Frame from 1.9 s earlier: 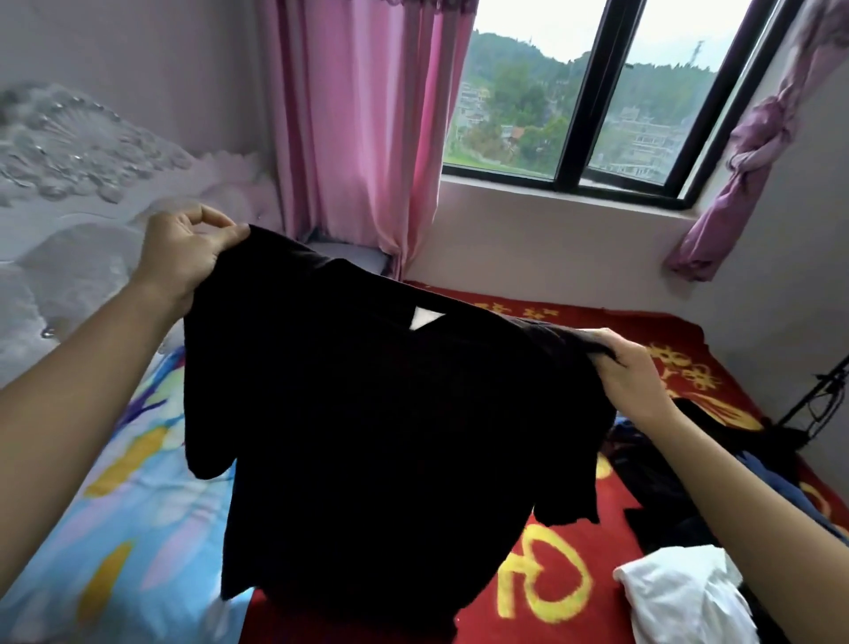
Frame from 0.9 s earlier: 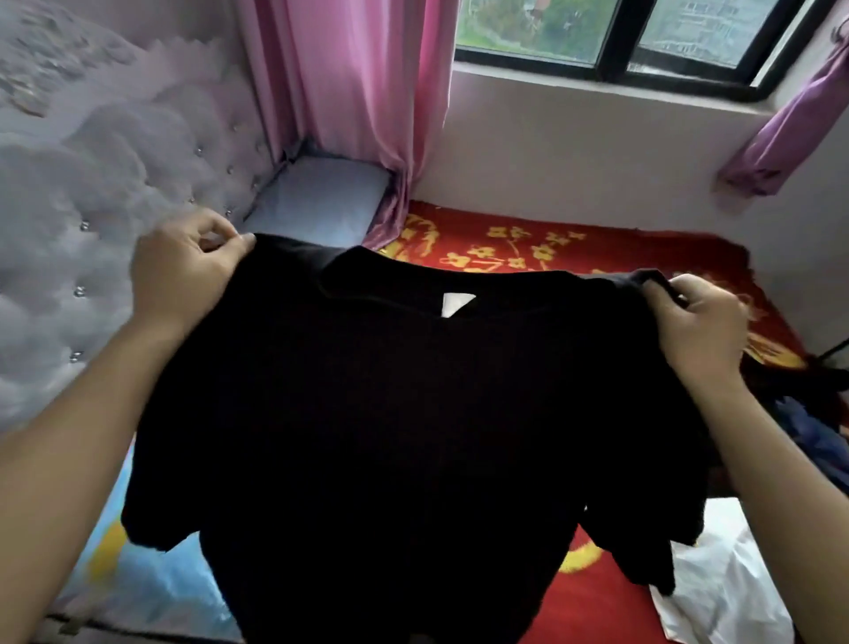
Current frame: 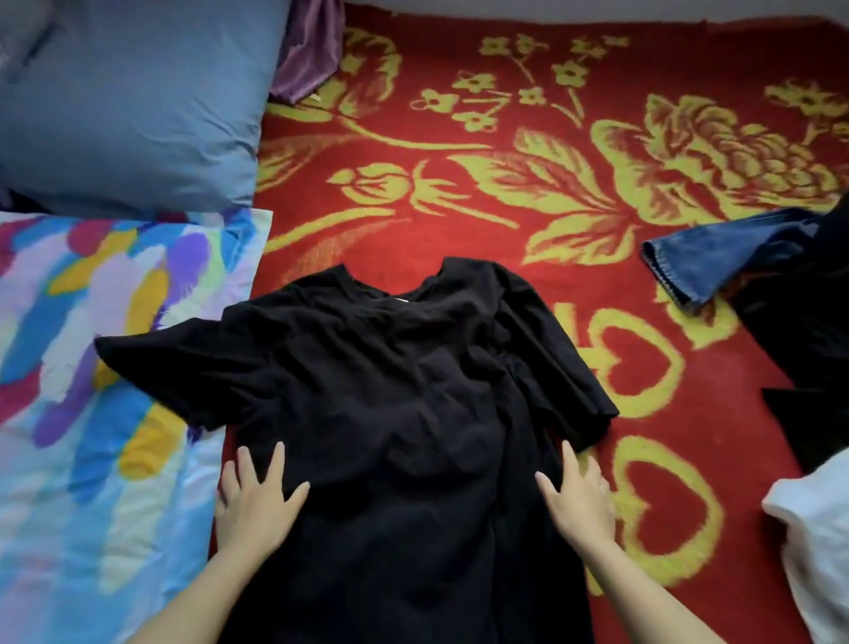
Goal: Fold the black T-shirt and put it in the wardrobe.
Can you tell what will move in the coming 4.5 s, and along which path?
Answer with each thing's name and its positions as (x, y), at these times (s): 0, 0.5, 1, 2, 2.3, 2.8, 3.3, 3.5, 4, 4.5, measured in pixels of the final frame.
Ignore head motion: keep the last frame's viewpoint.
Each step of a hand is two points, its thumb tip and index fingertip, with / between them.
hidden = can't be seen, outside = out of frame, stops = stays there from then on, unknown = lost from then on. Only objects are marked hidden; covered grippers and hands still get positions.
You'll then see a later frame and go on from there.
black short-sleeve T-shirt: (405, 478) (403, 441) (415, 439) (402, 466) (406, 476) (410, 489) (414, 486) (405, 465) (417, 452) (408, 454)
left hand: (305, 472)/(273, 435) (378, 408)/(360, 365) (414, 398)/(396, 357) outside/(238, 639) outside outside (369, 476)/(340, 426) (392, 432)/(366, 386) (404, 429)/(381, 383) (407, 428)/(383, 381)
right hand: (540, 467)/(570, 438) (567, 399)/(588, 415) (630, 349)/(638, 346) outside outside outside (615, 424)/(629, 410) (608, 362)/(636, 372) (642, 366)/(639, 368) (623, 375)/(635, 374)

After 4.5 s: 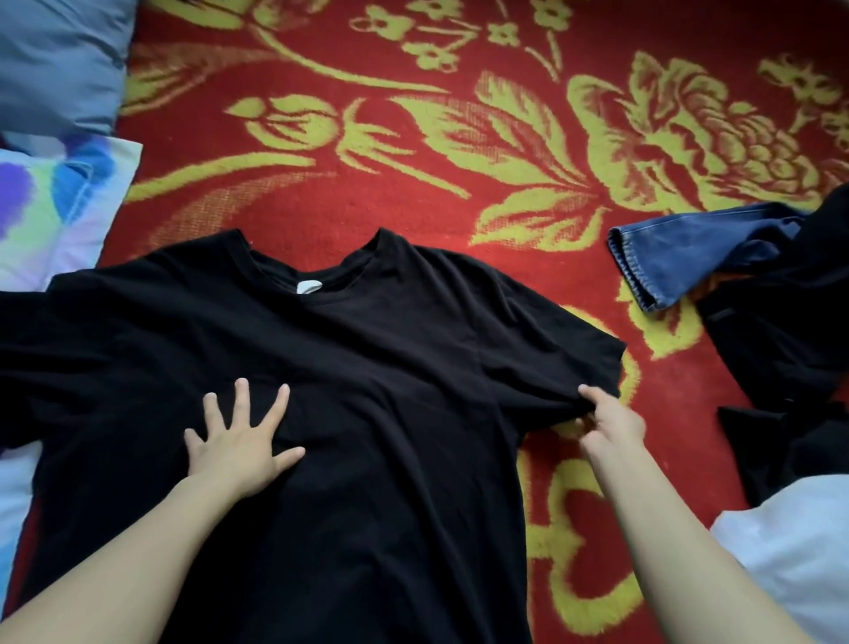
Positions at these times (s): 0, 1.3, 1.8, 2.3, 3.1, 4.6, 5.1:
black short-sleeve T-shirt: (295, 485) (254, 475) (172, 485) (264, 487) (291, 455) (274, 492) (286, 532)
left hand: (307, 441)/(282, 380) outside outside (167, 480)/(166, 406) (152, 291)/(119, 255) (55, 452)/(78, 424) (198, 489)/(198, 426)
right hand: (572, 388)/(585, 389) (192, 378)/(219, 353) (158, 383)/(177, 361) (287, 399)/(310, 352) (417, 308)/(442, 271) (467, 409)/(462, 388) (371, 479)/(397, 417)

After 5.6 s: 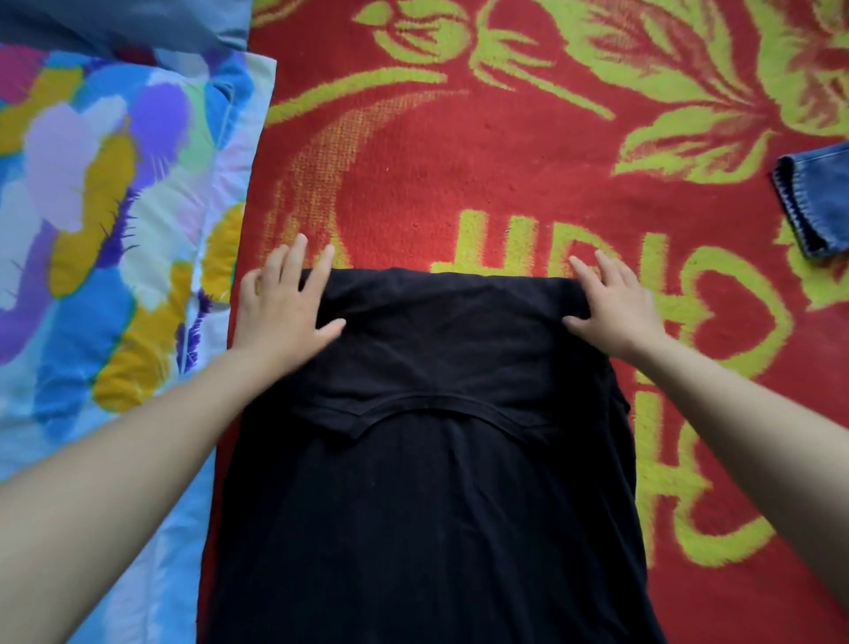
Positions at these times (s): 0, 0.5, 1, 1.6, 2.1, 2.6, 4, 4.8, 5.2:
black short-sleeve T-shirt: (431, 445) (430, 439) (434, 486) (431, 503) (431, 499) (442, 575) (435, 592) (425, 575) outside
left hand: (338, 318)/(322, 246) (295, 296)/(285, 285) (242, 356)/(252, 341) (353, 483)/(340, 419) (312, 413)/(309, 323) (197, 528)/(217, 498) (354, 633)/(350, 552) (398, 641)/(370, 579) outside/(293, 594)
right hand: (564, 318)/(574, 256) (597, 304)/(612, 300) (660, 340)/(652, 331) (513, 489)/(523, 429) (571, 400)/(583, 334) (668, 489)/(678, 494) (543, 582)/(562, 518) (594, 547)/(662, 525) (501, 606)/(528, 514)

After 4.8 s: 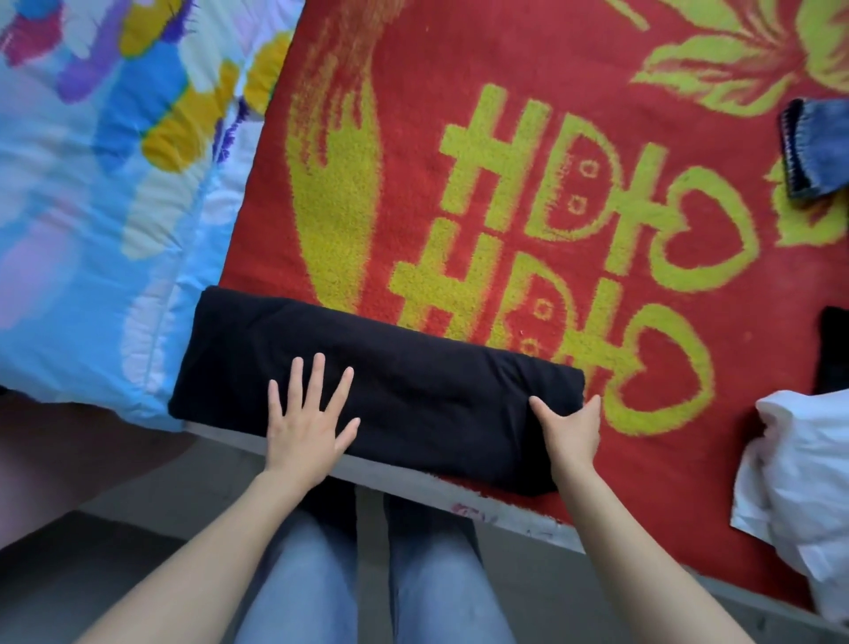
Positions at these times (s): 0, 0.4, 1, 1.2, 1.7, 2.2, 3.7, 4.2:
black short-sleeve T-shirt: (385, 388) (341, 388) (282, 352) (301, 357) (303, 358) (306, 372) hidden hidden
left hand: (352, 418)/(338, 379) (292, 402)/(275, 354) (277, 430)/(259, 351) (265, 432)/(288, 359) (217, 429)/(272, 380) (257, 492)/(282, 410) unknown
right hand: (531, 396)/(595, 397) (439, 357)/(478, 297) (301, 407)/(323, 366) (347, 491)/(348, 402) (374, 462)/(335, 403) (366, 422)/(344, 393) unknown

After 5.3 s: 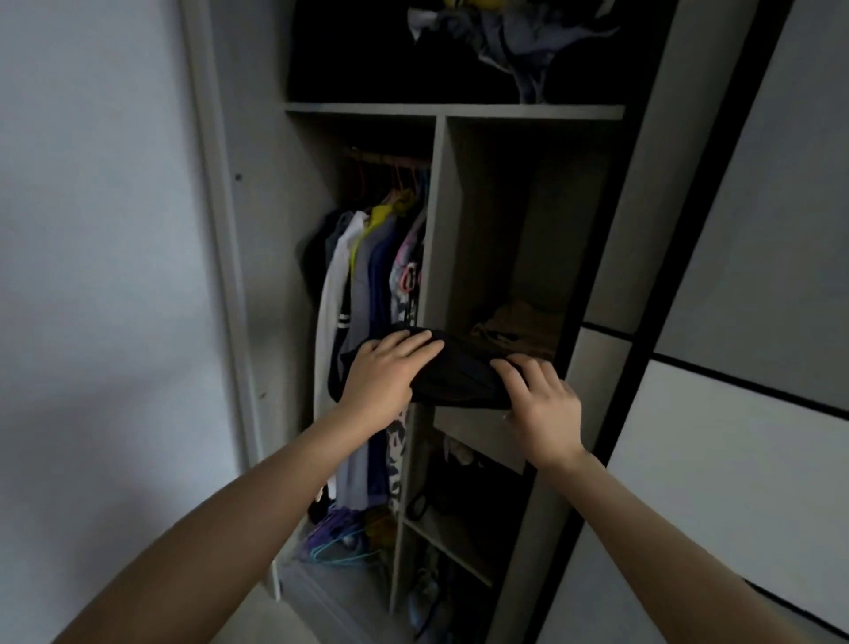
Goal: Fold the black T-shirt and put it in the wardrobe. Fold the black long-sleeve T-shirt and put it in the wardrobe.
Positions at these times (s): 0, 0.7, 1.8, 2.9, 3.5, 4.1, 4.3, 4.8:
black short-sleeve T-shirt: (438, 372) (531, 306) (538, 322) hidden hidden hidden hidden hidden
left hand: (399, 369)/(440, 327) (502, 286)/(516, 289) (516, 344)/(526, 319) unknown
right hand: (519, 399)/(501, 365) (568, 297)/(576, 280) (551, 348)/(570, 324) unknown

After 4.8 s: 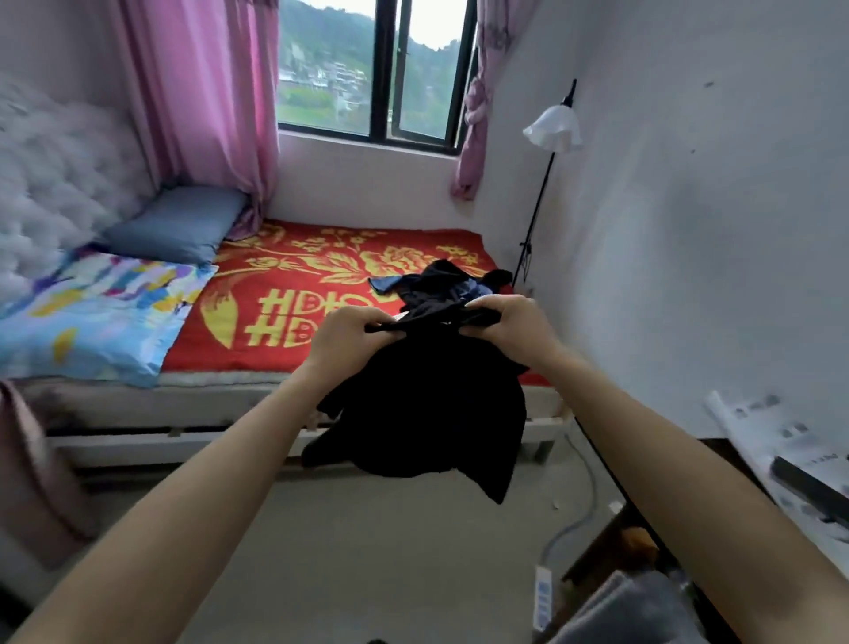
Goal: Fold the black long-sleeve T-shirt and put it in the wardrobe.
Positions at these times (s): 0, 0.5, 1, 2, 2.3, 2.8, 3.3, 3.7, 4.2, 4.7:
black long-sleeve T-shirt: (431, 398) (317, 304) (247, 251) (276, 225) (266, 209) (248, 196) (257, 198) (267, 212) (269, 199) (268, 154)
left hand: (398, 331)/(401, 326) (273, 239)/(277, 237) (189, 198)/(190, 201) (262, 199)/(266, 197) (255, 165)/(256, 166) (236, 163)/(235, 163) (222, 184)/(217, 177) (217, 177)/(223, 177) (220, 133)/(222, 138) (226, 125)/(231, 125)
right hand: (460, 331)/(458, 309) (357, 269)/(347, 258) (325, 225)/(317, 223) (303, 197)/(308, 200) (301, 200)/(299, 197) (303, 161)/(297, 156) (296, 141)/(291, 136) (307, 175)/(303, 169) (315, 159)/(318, 155) (332, 157)/(326, 150)

